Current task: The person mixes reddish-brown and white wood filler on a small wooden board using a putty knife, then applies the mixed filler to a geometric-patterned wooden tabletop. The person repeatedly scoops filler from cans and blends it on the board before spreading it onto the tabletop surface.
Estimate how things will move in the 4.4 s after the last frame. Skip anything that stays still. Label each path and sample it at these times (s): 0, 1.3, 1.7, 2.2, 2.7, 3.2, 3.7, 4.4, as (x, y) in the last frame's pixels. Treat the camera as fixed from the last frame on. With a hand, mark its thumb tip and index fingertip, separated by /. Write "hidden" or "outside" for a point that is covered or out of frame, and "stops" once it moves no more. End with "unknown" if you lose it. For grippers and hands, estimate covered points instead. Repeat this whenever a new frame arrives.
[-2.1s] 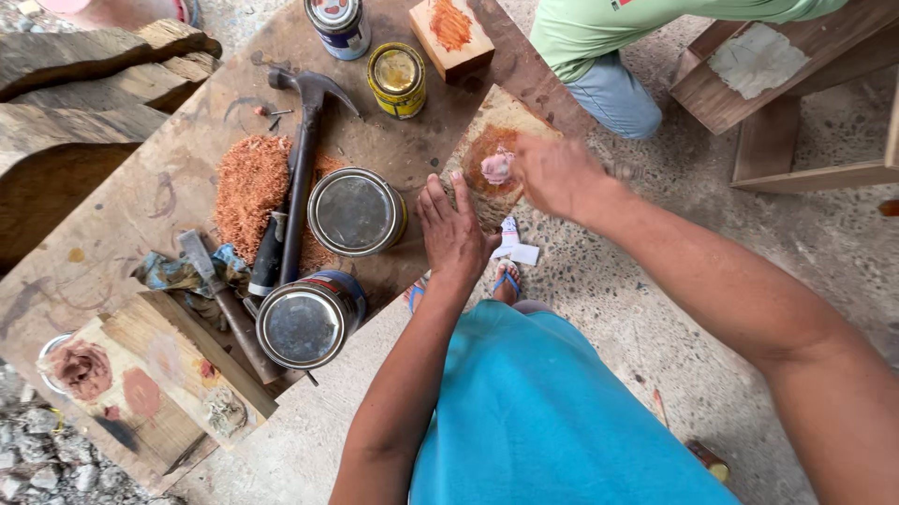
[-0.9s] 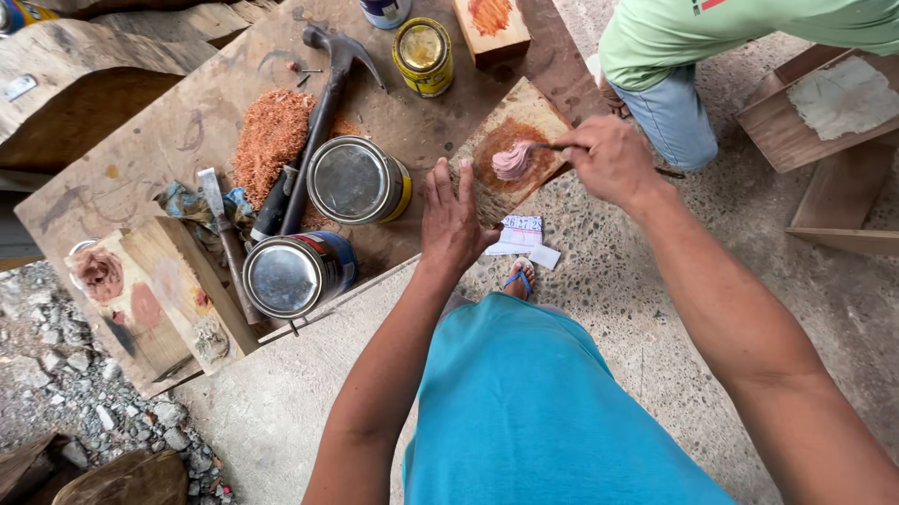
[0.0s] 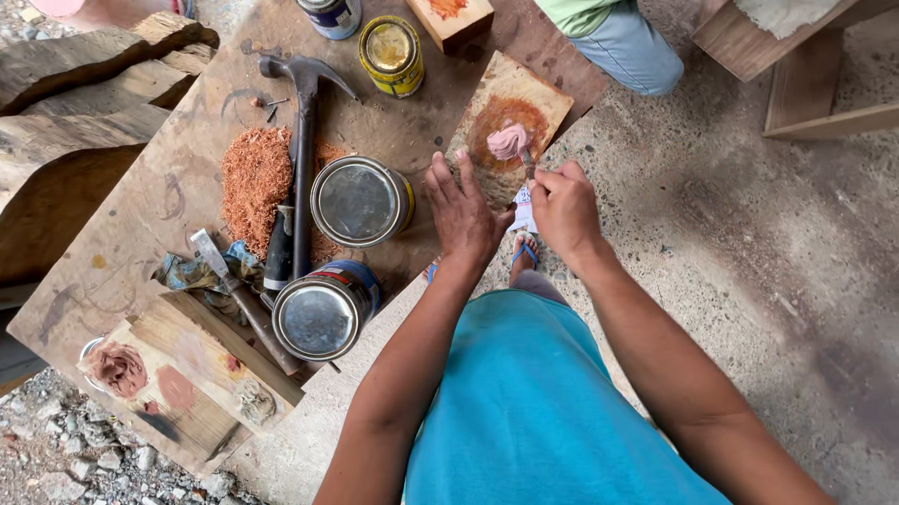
long narrow putty knife: (531, 171) (550, 126) (533, 118) (519, 121) (658, 183) (691, 256) (634, 271) (639, 243)
large yellow and black can: (361, 202) (361, 202) (361, 202) (361, 202) (357, 206) (86, 144) (171, 147) (155, 152)
large blue and black can: (324, 313) (324, 313) (324, 313) (324, 313) (324, 313) (324, 313) (324, 313) (140, 282)
left hand: (517, 211)/(458, 149) (503, 211)/(448, 151) (493, 215)/(436, 153) (488, 210)/(430, 148) (382, 198)/(312, 138) (155, 134)/(12, 66) (231, 151)/(127, 73) (187, 305)/(85, 255)
right hand: (530, 177)/(531, 166) (542, 138)/(527, 134) (532, 125)/(513, 123) (523, 119)/(504, 118) (641, 182)/(638, 164) (661, 248)/(662, 237) (621, 264)/(624, 249) (625, 235)/(632, 220)

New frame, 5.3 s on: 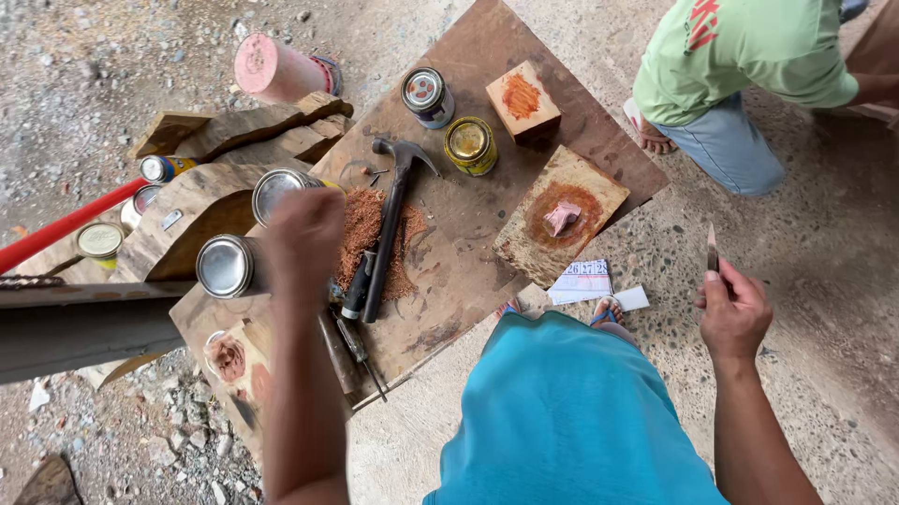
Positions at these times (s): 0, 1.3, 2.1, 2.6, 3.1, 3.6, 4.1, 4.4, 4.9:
long narrow putty knife: (714, 267) (685, 291) (675, 252) (636, 189) (701, 200) (729, 257) (735, 195) (611, 159) (524, 170)
wooden block with orange stain: (523, 102) (528, 103) (454, 243) stops
small yellow can: (471, 147) (471, 147) (471, 147) (471, 147) (471, 147) (496, 166) (505, 176) (493, 171) (493, 171)
small round gold can lid: (468, 139) (468, 139) (468, 139) (468, 139) (468, 139) (493, 156) (501, 166) (462, 142) (408, 220)
left hand: (337, 204)/(330, 190) (519, 151)/(508, 48) (423, 252)/(468, 205) (569, 254)/(533, 179) (557, 249)/(532, 178) (489, 177)/(504, 138) (498, 188)/(509, 158) (482, 168)/(472, 130) (427, 240)/(405, 207)
right hand: (709, 270)/(712, 254) (676, 293)/(677, 270) (668, 256)/(668, 238) (635, 194)/(624, 186) (655, 188)/(644, 177) (748, 250)/(737, 208) (685, 200)/(685, 189) (580, 169)/(578, 155) (502, 176)/(506, 176)

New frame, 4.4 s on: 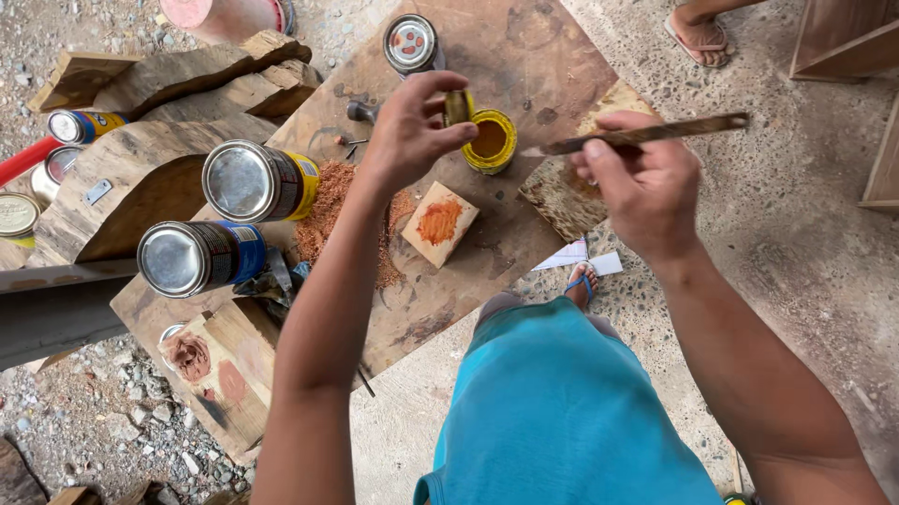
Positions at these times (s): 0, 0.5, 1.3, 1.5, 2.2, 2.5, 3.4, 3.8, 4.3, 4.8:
long narrow putty knife: (635, 136) (525, 141) (633, 135) (724, 162) (639, 199) (678, 198) (682, 191) (671, 188) (646, 182) (621, 176)
small round gold can lid: (458, 108) (392, 202) (414, 186) (453, 174) (501, 134) (494, 133) stops
left hand: (477, 138)/(465, 91) (415, 224)/(387, 184) (433, 209)/(406, 168) (466, 197)/(448, 148) (505, 163)/(510, 93) (568, 241)/(551, 168) stops
right hand: (598, 146)/(595, 129) (500, 147)/(504, 148) (630, 128)/(626, 124) (703, 156)/(698, 148) (631, 219)/(641, 196) (640, 195)/(632, 189) (643, 184)/(631, 183) (620, 178)/(628, 181) (631, 181)/(627, 183) (645, 183)/(631, 179)

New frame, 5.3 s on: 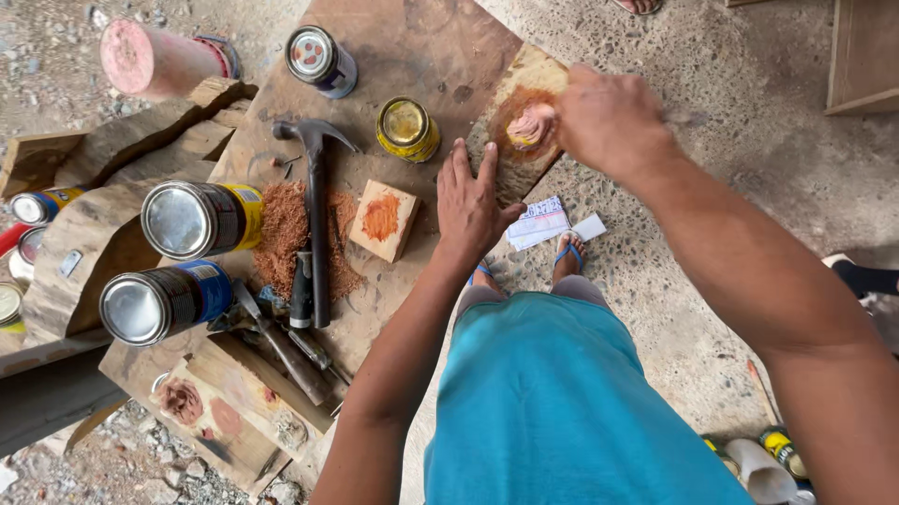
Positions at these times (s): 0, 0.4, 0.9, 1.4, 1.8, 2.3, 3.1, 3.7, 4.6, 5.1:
long narrow putty knife: (563, 126) (572, 117) (563, 100) (558, 139) (561, 135) hidden hidden (645, 122) (608, 129) (591, 125)
right hand: (572, 138)/(577, 135) (565, 141)/(571, 141) (580, 123)/(580, 128) (574, 128)/(570, 132) (572, 144)/(581, 147) (583, 134)/(585, 134) (568, 159)/(568, 160) (574, 144)/(573, 142) (588, 139)/(582, 142) (564, 121)/(551, 128)

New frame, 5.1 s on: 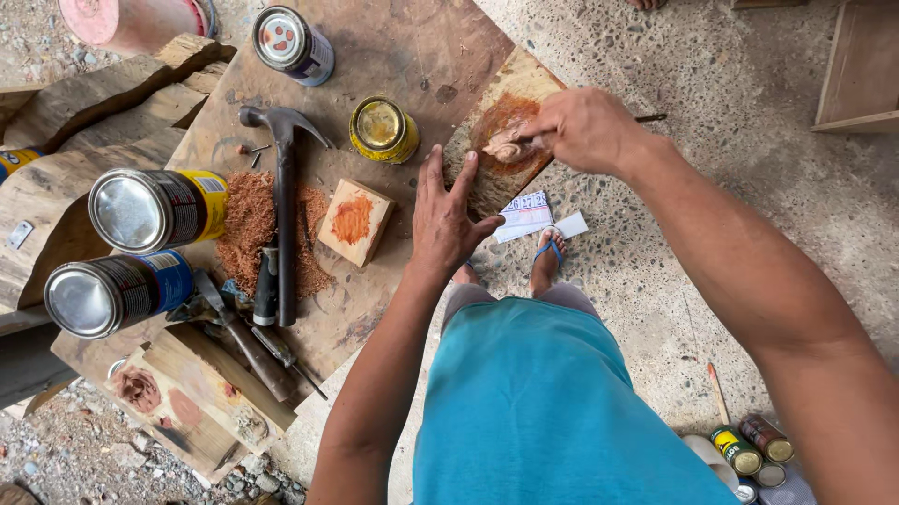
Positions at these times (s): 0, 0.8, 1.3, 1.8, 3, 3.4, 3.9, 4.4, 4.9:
long narrow putty knife: (583, 132) (535, 168) (638, 139) (542, 139) (595, 155) (622, 146) (641, 94) (437, 99) (484, 62)
small round gold can lid: (378, 123) (378, 123) (378, 123) (378, 123) (378, 123) (395, 129) (339, 103) (218, 244) (237, 230)
left hand: (502, 226)/(474, 153) (514, 220)/(459, 138) (517, 222)/(475, 145) (512, 222)/(472, 146) (502, 220)/(461, 153) (390, 127)/(411, 80) (376, 115)/(368, 62) (295, 258)/(255, 212) (312, 245)/(279, 199)
right hand: (556, 124)/(542, 130) (531, 178)/(529, 159) (579, 154)/(567, 150) (568, 153)/(562, 151) (569, 150)/(548, 141) (612, 128)/(602, 105) (593, 103)/(584, 90) (405, 116)/(405, 106) (445, 86)/(445, 74)

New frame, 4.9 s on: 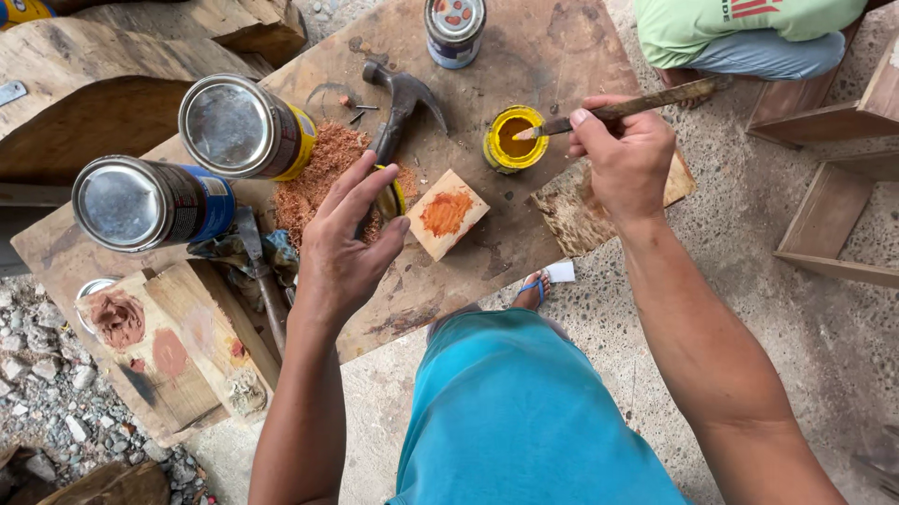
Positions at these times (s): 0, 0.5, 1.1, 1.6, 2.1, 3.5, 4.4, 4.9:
small wooden mixing board: (611, 189) (611, 189) (611, 189) (611, 189) (611, 189) (638, 181) outside outside
long narrow putty knife: (621, 109) (638, 142) (716, 197) (626, 252) (670, 220) (667, 199) outside outside
small round gold can lid: (389, 194) (464, 159) (521, 136) (525, 134) (525, 134) (525, 134) (525, 134) hidden
left hand: (405, 225)/(392, 168) (462, 188)/(469, 132) (503, 150)/(524, 106) (565, 228)/(570, 148) (560, 251)/(547, 167) (611, 208)/(557, 138) outside outside
right hand: (575, 117)/(575, 106) (600, 144)/(598, 135) (694, 188)/(692, 181) (630, 250)/(618, 237) (651, 208)/(634, 208) (650, 202)/(646, 191) outside outside

